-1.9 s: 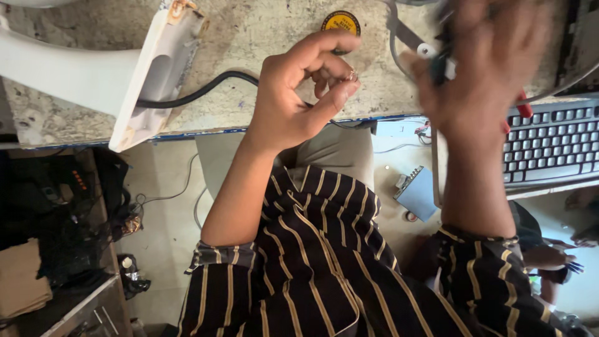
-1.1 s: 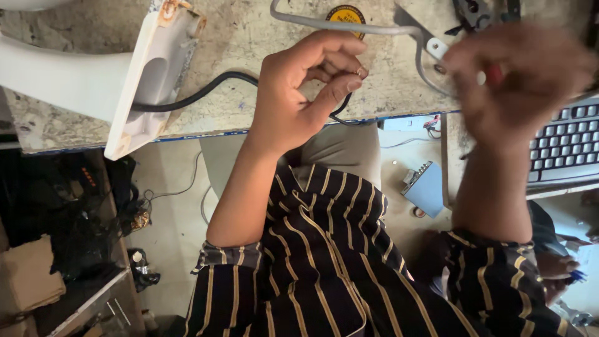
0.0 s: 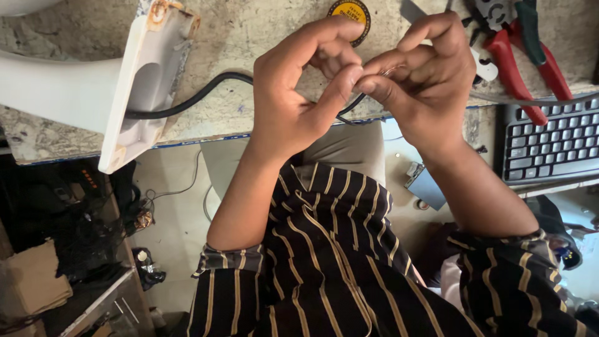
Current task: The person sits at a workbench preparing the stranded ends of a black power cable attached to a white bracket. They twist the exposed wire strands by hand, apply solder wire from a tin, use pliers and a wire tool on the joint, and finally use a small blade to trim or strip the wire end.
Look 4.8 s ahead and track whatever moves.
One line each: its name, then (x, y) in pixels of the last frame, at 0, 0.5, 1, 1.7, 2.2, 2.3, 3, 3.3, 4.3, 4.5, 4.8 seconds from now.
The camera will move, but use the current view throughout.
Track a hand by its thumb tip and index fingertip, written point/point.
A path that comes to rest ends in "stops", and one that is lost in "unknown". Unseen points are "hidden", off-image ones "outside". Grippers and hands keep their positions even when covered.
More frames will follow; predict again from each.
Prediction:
left hand: (359, 68)/(355, 30) (341, 52)/(333, 33) (371, 86)/(373, 62) (359, 78)/(357, 73) (361, 84)/(363, 68) (363, 81)/(361, 71) (358, 81)/(356, 79) (358, 84)/(356, 80) (356, 71)/(360, 56) (366, 69)/(361, 64) (358, 57)/(348, 59)
right hand: (368, 78)/(410, 45) (373, 86)/(419, 29) (374, 87)/(426, 29) (374, 81)/(424, 38) (374, 72)/(427, 33) (374, 74)/(427, 32) (375, 78)/(428, 34) (374, 79)/(426, 36) (377, 76)/(430, 37) (377, 75)/(429, 40) (379, 76)/(429, 43)

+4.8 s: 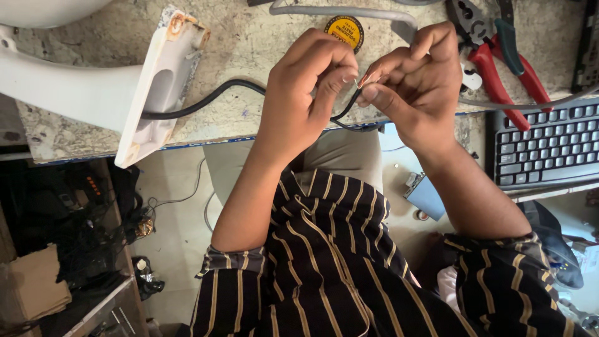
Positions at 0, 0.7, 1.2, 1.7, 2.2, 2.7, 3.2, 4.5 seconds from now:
left hand: (353, 69)/(344, 70) (357, 91)/(351, 87) (356, 88)/(349, 90) (355, 94)/(347, 95) (356, 96)/(348, 94) (358, 95)/(349, 93) (358, 96)/(350, 94) (363, 86)/(357, 86)
right hand: (373, 87)/(418, 58) (375, 77)/(427, 59) (394, 59)/(443, 55) (373, 82)/(423, 51) (375, 77)/(416, 49) (376, 85)/(377, 76) (372, 87)/(378, 81) (382, 82)/(383, 79)

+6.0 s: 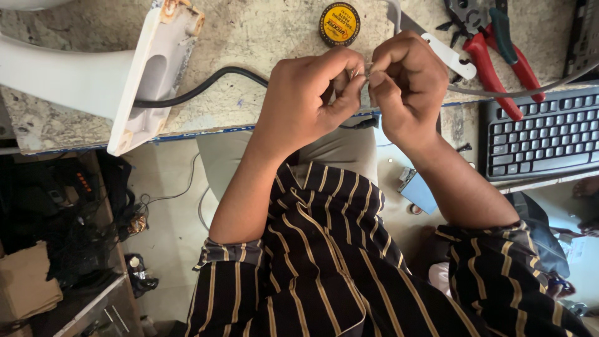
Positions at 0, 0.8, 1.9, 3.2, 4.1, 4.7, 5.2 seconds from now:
left hand: (363, 81)/(356, 74) (360, 82)/(353, 73) (348, 68)/(348, 64) (351, 76)/(348, 70) (348, 63)/(343, 64) (356, 72)/(350, 68) (345, 69)/(353, 56)
right hand: (379, 73)/(381, 72) (388, 58)/(386, 66) (374, 68)/(375, 66) (405, 48)/(392, 48) (365, 69)/(366, 70) (361, 74)/(365, 75) (360, 79)/(363, 74)

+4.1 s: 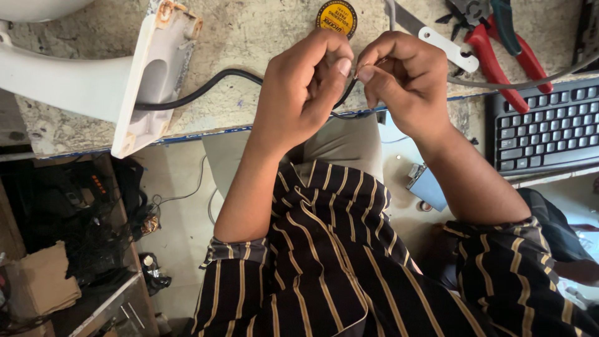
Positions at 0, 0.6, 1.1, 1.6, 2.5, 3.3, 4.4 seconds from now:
left hand: (348, 63)/(344, 64) (356, 72)/(350, 68) (345, 69)/(353, 56) (355, 72)/(353, 67) (352, 80)/(346, 63) (362, 83)/(353, 66) (353, 84)/(352, 72)
right hand: (366, 68)/(367, 69) (362, 74)/(366, 74) (362, 78)/(364, 74) (357, 79)/(362, 75) (361, 76)/(363, 75) (376, 76)/(377, 76) (369, 83)/(374, 70)

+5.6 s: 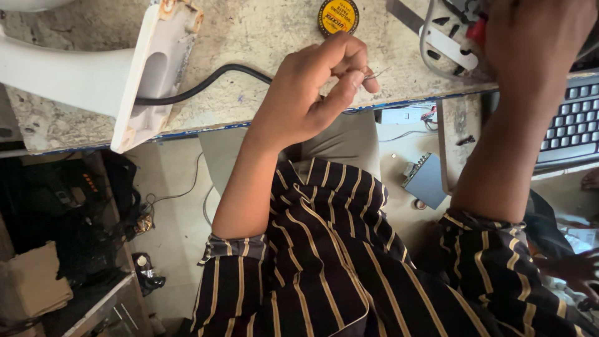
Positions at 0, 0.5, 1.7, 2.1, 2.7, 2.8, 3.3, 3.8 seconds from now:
green-handled wire cutter: hidden (469, 57) (492, 134) (469, 83) (443, 26) (402, 80) (392, 73) (405, 63)
grey cable: (426, 54) hidden (358, 175) hidden hidden hidden (472, 8) (472, 8)
left hand: (359, 76)/(355, 76) (354, 64)/(351, 60) (343, 73)/(342, 71) (323, 79)/(317, 73) (323, 72)/(324, 55) (327, 83)/(337, 59) (359, 80)/(359, 64) (359, 80)/(357, 71)
right hand: (512, 4)/(522, 2) (489, 53)/(473, 40) (443, 124)/(464, 105) unknown

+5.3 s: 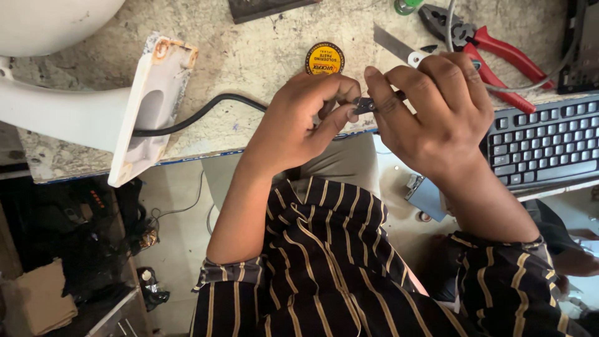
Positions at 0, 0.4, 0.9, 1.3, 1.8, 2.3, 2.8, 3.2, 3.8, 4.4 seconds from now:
green-handled wire cutter: (384, 102) (385, 100) (383, 102) (379, 104) (378, 105) (380, 105) (373, 113) (372, 111) (432, 93) (437, 65)
right hand: (385, 79)/(369, 68) (387, 88)/(368, 64) (385, 85)/(369, 69) (384, 88)/(366, 73) (374, 97)/(365, 74) (383, 93)/(361, 73) (382, 104)/(365, 64) (383, 93)/(362, 60) (396, 93)/(410, 49) (440, 79)/(461, 51)

